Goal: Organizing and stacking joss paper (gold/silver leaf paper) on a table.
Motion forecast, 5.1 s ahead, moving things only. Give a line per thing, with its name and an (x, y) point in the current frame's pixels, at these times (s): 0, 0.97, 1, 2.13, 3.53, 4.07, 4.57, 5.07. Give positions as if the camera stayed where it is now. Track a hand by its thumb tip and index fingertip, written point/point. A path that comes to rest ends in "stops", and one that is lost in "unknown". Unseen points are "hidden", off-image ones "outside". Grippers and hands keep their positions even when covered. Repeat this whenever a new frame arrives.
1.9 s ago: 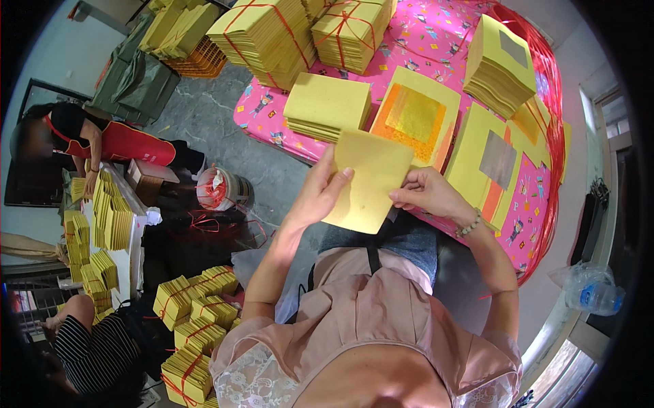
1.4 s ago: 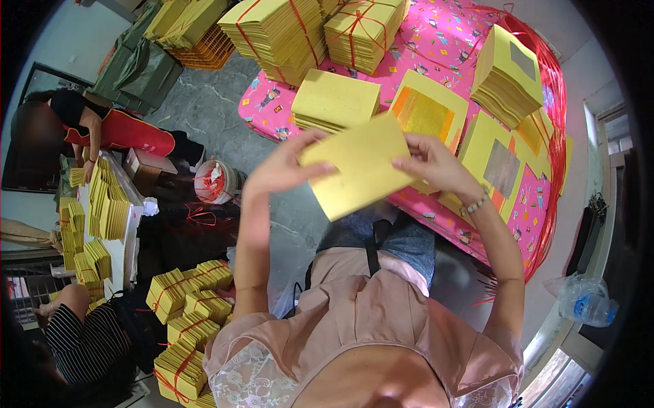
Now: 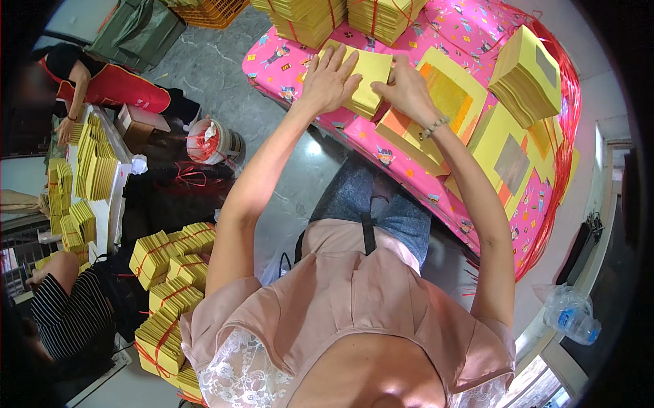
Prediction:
yellow gold-foil joss paper bunch: (443, 99) (443, 99) (443, 99) (436, 98) (437, 83) (438, 84) (436, 85) (432, 83)
left hand: (360, 77)/(354, 52) (366, 64)/(364, 55) (366, 62)/(364, 54) (388, 120)/(396, 110) (448, 120)/(464, 89) (450, 120)/(461, 88) (449, 127)/(459, 93) (448, 131)/(454, 96)
right hand: (374, 85)/(394, 64) (437, 158)/(442, 149) (437, 157)/(440, 150) (442, 145)/(441, 145) (467, 71)/(468, 72) (457, 64)/(452, 63) (455, 67)/(451, 66) (460, 92)/(461, 82)

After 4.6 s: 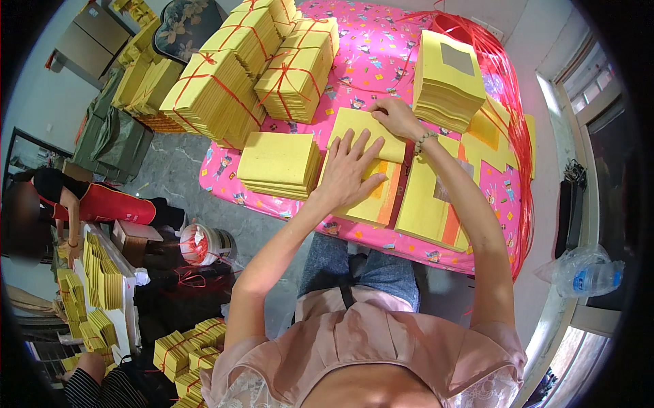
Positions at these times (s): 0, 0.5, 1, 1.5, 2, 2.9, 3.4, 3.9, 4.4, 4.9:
yellow gold-foil joss paper bunch: (370, 135) (366, 135) (371, 136) (370, 135) (371, 135) (367, 133) (278, 141) (280, 159) (283, 161) (282, 164)
left hand: (383, 176)/(380, 140) (384, 179)/(379, 144) (381, 180)/(379, 145) (376, 179)/(374, 142) (365, 174)/(356, 139) (354, 138)/(321, 118) (259, 151)/(241, 137) (265, 166)/(249, 156) (265, 171)/(252, 151) (299, 169)/(291, 147)
right hand: (374, 113)/(372, 112) (383, 137)/(381, 126) (390, 182)/(388, 154) (374, 198)/(382, 159) (377, 183)/(381, 156) (390, 160)/(393, 141) (313, 125)/(315, 110) (313, 147)/(315, 135) (312, 148)/(315, 137) (308, 147)/(312, 129)

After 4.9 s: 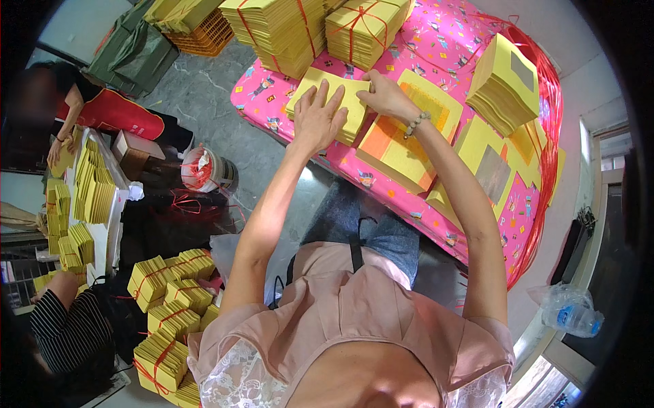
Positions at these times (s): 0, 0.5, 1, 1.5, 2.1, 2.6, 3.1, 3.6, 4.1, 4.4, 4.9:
yellow gold-foil joss paper bunch: (411, 126) (411, 126) (411, 126) (412, 121) (416, 119) (422, 113) (423, 101) stops
left hand: (343, 112)/(340, 89) (343, 107)/(341, 89) (344, 95)/(343, 85) (366, 151)/(367, 129) (376, 153)/(378, 134) (388, 141)/(399, 127) (422, 140)/(436, 107) (425, 136)/(435, 105) (426, 137)/(434, 107) (424, 137)/(432, 109) unknown
right hand: (359, 93)/(366, 78) (404, 173)/(413, 149) (409, 173)/(413, 169) (414, 163)/(416, 164) (415, 162)/(416, 163) (424, 151)/(426, 146) (442, 89)/(443, 92) (432, 84)/(429, 84) (431, 86)/(428, 87) (432, 88)/(431, 87) (432, 152)/(435, 123)

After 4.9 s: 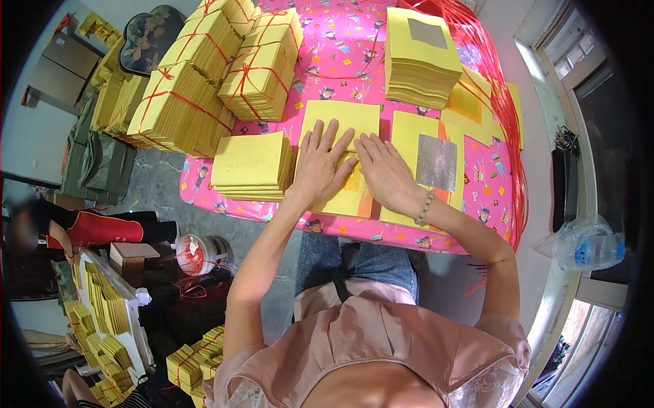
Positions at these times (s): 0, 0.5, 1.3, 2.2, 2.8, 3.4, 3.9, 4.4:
yellow gold-foil joss paper bunch: (341, 126) (342, 126) (342, 124) (329, 115) (251, 150) (262, 157) stops

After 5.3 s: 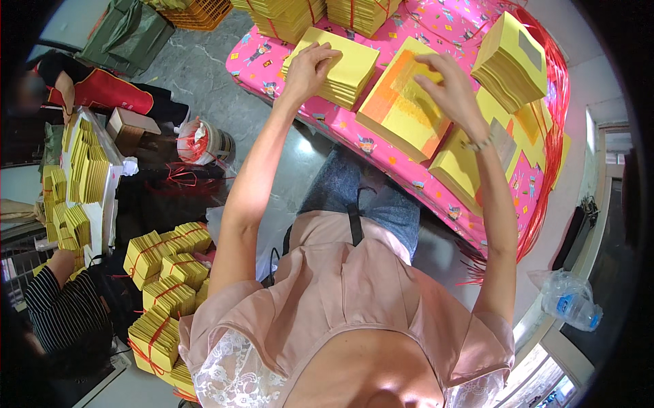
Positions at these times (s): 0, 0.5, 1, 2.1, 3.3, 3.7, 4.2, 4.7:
yellow silver-foil joss paper bunch: (480, 153) (480, 153) (480, 153) (480, 153) (501, 156) (502, 156) (503, 155) (508, 150)
left hand: (328, 60)/(336, 51) (330, 58)/(337, 50) (330, 57)/(337, 49) (339, 43)/(345, 36) (457, 186)/(460, 177) (457, 182)/(461, 176) (461, 183)/(460, 176) (467, 172)/(464, 164)
right hand: (416, 77)/(418, 60) (475, 192)/(484, 172) (473, 194)/(482, 175) (470, 203)/(484, 184) (477, 201)/(479, 195) (479, 199)/(478, 193) (478, 198)/(479, 193) (481, 197)/(491, 186)

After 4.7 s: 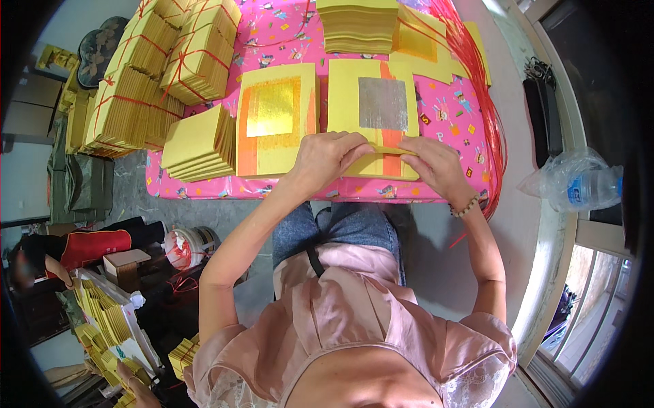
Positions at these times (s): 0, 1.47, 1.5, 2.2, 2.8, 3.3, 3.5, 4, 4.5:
yellow silver-foil joss paper bunch: (373, 106) (375, 86) (375, 86) (371, 86) (372, 86) (370, 85) (370, 80) (392, 75) (453, 122)
left hand: (368, 151)/(361, 146) (389, 131)/(388, 87) (389, 131)/(388, 87) (386, 133)/(385, 93) (383, 135)/(382, 93) (375, 127)/(372, 88) (373, 117)/(371, 83) (375, 98)/(394, 73) (371, 146)/(378, 115)
right hand: (401, 161)/(404, 143) (368, 64)/(369, 61) (368, 64)/(369, 61) (394, 129)/(392, 97) (386, 150)/(393, 105) (396, 121)/(393, 102) (395, 113)/(393, 98) (431, 83)/(438, 73) (480, 140)/(480, 126)

